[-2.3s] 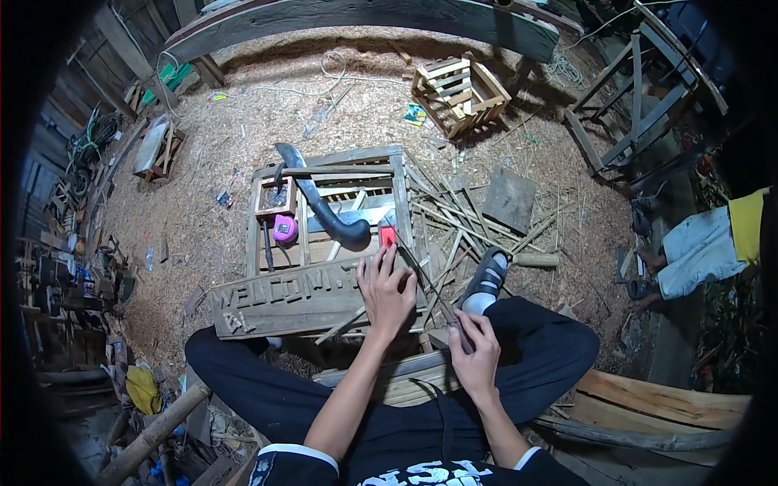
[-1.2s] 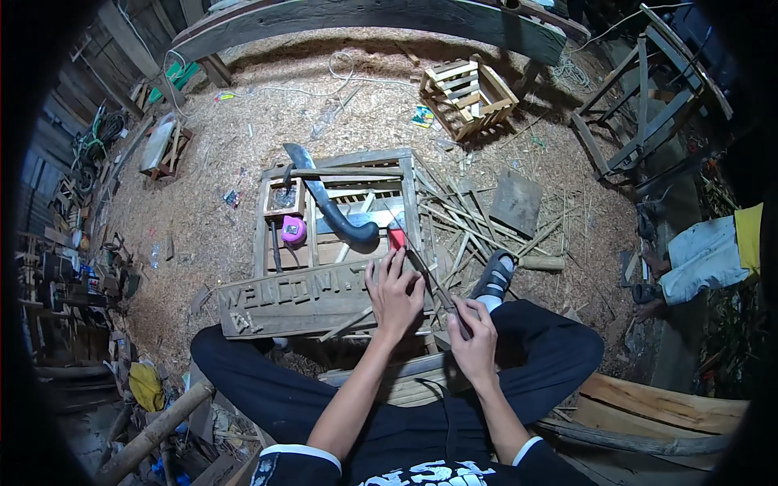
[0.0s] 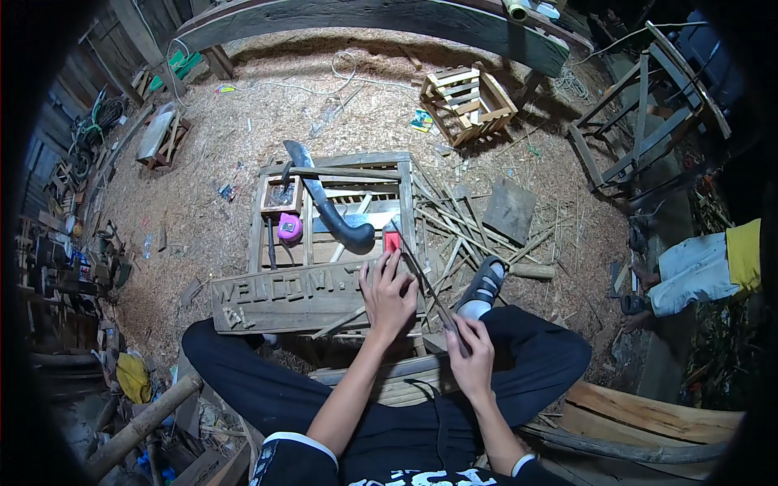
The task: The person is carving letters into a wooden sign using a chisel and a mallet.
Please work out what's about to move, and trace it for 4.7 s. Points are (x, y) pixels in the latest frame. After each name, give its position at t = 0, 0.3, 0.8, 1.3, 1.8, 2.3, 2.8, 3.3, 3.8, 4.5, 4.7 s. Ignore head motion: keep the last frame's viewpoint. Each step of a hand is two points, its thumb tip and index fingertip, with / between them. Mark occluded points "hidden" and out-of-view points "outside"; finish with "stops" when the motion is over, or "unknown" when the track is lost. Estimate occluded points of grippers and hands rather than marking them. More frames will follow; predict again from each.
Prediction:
thin hand saw with dark handle: (432, 289) (431, 283) (437, 295) (433, 286) (432, 281) (442, 304) (428, 274) (437, 296) (436, 291) (433, 290) (437, 299)

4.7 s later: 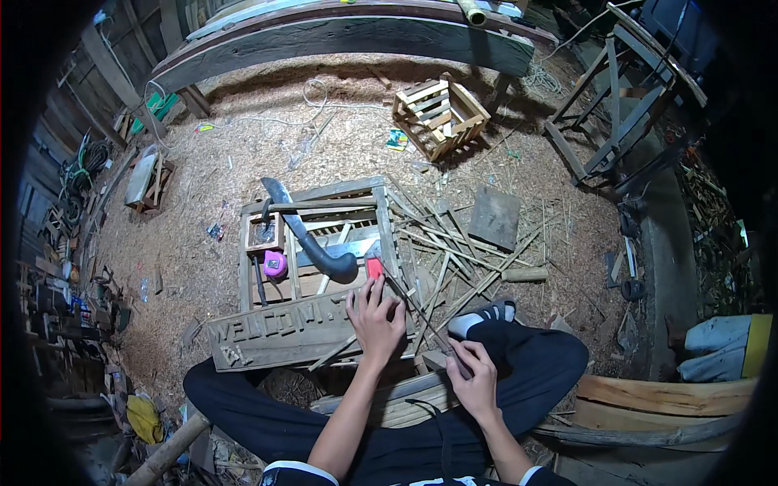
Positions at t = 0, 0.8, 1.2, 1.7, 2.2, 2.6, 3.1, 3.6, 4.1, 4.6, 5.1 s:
thin hand saw with dark handle: (424, 318) (423, 316) (418, 310) (414, 306) (423, 318) (427, 320) (421, 312) (417, 306) (423, 316) (412, 300) (416, 305)

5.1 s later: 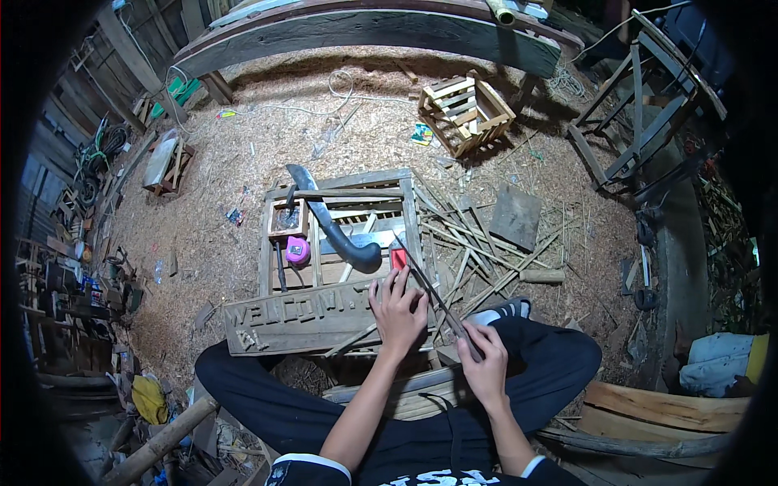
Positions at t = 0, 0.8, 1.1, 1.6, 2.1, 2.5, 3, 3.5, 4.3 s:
thin hand saw with dark handle: (438, 299) (439, 303) (436, 297) (441, 304) (435, 295) (437, 299) (440, 303) (441, 302) (327, 290)
thin bamboo strip: (372, 328) (371, 328) (373, 329) (373, 328) (373, 328) (372, 329) (373, 329) (374, 327) (277, 305)
left hand: (424, 294)/(417, 294) (423, 295)/(417, 294) (424, 295)/(418, 294) (424, 293)/(417, 292) (423, 294)/(417, 292) (424, 294)/(417, 294) (425, 294)/(417, 294) (425, 294)/(420, 291) (280, 297)/(276, 287)
right hand: (461, 338)/(466, 320) (463, 341)/(467, 323) (460, 338)/(464, 319) (465, 344)/(470, 326) (460, 336)/(464, 319) (463, 338)/(467, 321) (464, 341)/(468, 323) (465, 342)/(471, 325) (342, 305)/(341, 286)

